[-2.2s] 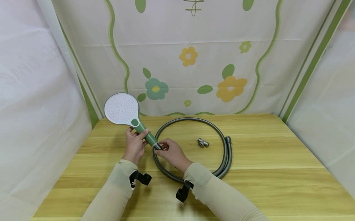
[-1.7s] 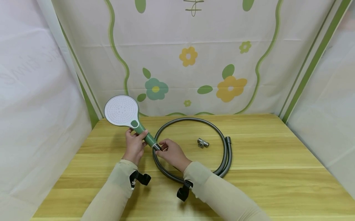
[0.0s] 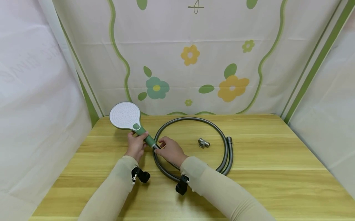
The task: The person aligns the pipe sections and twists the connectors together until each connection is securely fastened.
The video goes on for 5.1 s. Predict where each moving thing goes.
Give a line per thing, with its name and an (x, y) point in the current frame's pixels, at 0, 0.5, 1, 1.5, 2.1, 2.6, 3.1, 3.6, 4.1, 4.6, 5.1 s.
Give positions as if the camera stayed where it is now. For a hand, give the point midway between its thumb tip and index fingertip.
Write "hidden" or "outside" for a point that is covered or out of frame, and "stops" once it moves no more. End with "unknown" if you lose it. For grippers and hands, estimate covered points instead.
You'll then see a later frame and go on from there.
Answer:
coiled gray metal shower hose: (179, 179) (180, 180) (181, 181) (184, 182) (187, 182) (189, 183) (190, 183) stops
right hand: (156, 147) (156, 148) (156, 148) (157, 150) (160, 150) (164, 150) (166, 151) stops

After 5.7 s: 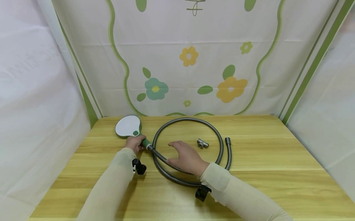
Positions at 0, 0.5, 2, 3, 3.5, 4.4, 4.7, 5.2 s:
left hand: (141, 139) (141, 139) (137, 138) (139, 131) (146, 126) (160, 125) (164, 125) (173, 124)
right hand: (167, 154) (167, 154) (169, 154) (181, 156) (191, 154) (199, 152) (203, 151) (208, 148)

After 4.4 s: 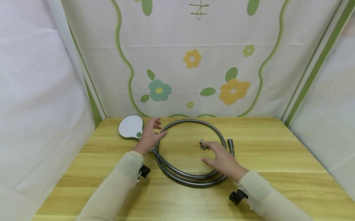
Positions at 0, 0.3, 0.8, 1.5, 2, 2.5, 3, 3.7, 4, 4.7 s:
left hand: (164, 125) (168, 125) (176, 125) (188, 122) (191, 121) (193, 123) (193, 126) (197, 132) (200, 134) (204, 141)
right hand: (202, 152) (206, 151) (211, 149) (218, 145) (221, 140) (224, 136) (228, 137) (230, 138) (230, 140) (231, 141)

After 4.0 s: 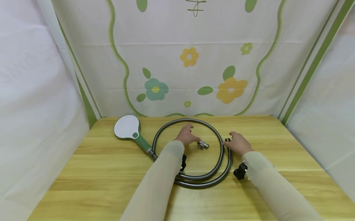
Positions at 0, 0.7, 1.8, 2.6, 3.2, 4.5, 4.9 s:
small chrome valve connector: (203, 145) (203, 145) (204, 145) (203, 144) (203, 143) (197, 137) (196, 135)
left hand: (197, 134) (202, 140) (204, 144) (204, 146) (203, 147) (198, 136) (196, 134)
right hand: (227, 139) (229, 141) (228, 143) (227, 147) (228, 147) (229, 141) (228, 139)

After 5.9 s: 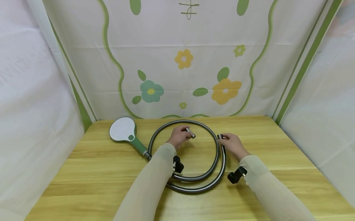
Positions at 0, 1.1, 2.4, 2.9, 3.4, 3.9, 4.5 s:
small chrome valve connector: (190, 133) (196, 127) (198, 124) stops
left hand: (191, 130) (197, 124) (200, 120) (200, 119) stops
right hand: (221, 138) (216, 135) (210, 132) (209, 131) (208, 131) stops

